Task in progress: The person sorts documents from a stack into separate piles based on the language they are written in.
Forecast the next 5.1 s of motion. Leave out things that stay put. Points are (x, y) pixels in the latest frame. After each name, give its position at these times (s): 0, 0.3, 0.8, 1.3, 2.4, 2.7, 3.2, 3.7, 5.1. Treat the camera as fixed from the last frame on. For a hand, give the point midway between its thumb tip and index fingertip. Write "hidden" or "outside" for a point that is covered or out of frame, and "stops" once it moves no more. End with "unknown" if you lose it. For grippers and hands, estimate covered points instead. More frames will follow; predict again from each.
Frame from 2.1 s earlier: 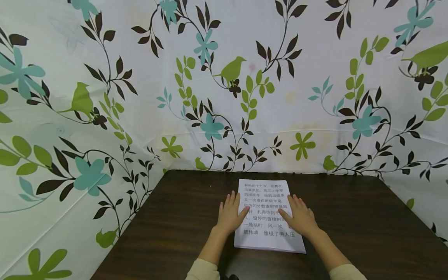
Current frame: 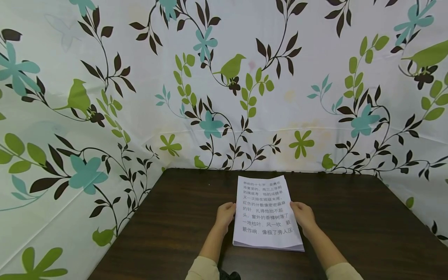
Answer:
white sheet with Chinese text: (265, 209) (265, 211) (265, 209) (264, 205) (244, 198) (232, 197) (214, 196) (202, 198) (197, 209)
left hand: (233, 207) (234, 214) (238, 221) (235, 220) (213, 214) (201, 214) (181, 214) (168, 215) (161, 220)
right hand: (293, 205) (294, 214) (293, 222) (294, 223) (271, 214) (259, 212) (240, 211) (227, 215) (220, 224)

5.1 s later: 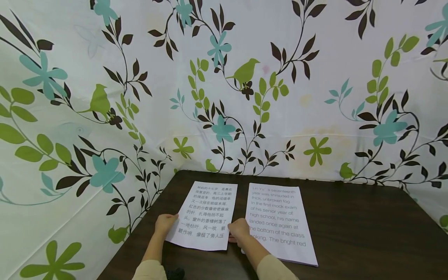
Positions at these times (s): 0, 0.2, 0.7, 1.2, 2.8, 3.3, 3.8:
left hand: (171, 222) (170, 219) (170, 215) (180, 205) (239, 207) (247, 211) (246, 208)
right hand: (228, 231) (229, 230) (229, 231) (241, 220) (306, 214) stops

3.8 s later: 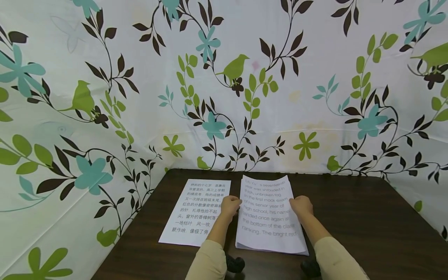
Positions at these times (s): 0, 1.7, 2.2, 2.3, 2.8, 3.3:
white sheet with English text: (268, 212) (289, 200) (307, 197) (311, 198) (330, 202) (339, 209)
left hand: (239, 204) (255, 201) (272, 198) (276, 198) (294, 200) (304, 211)

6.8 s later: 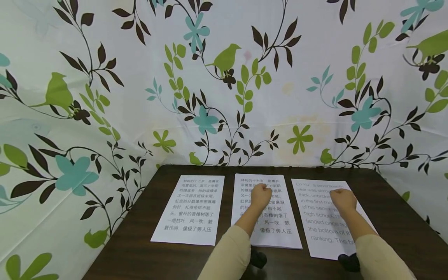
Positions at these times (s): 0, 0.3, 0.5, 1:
left hand: (268, 189) (244, 187) (234, 189) (225, 199)

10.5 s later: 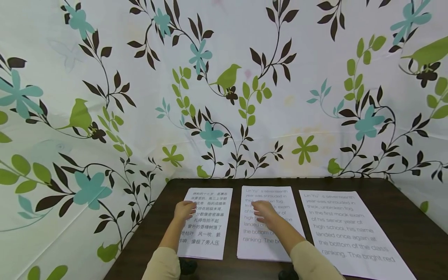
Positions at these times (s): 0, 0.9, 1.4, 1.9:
left hand: (191, 206) (218, 207) (233, 214) (239, 217)
right hand: (252, 206) (285, 203) (296, 209) (299, 213)

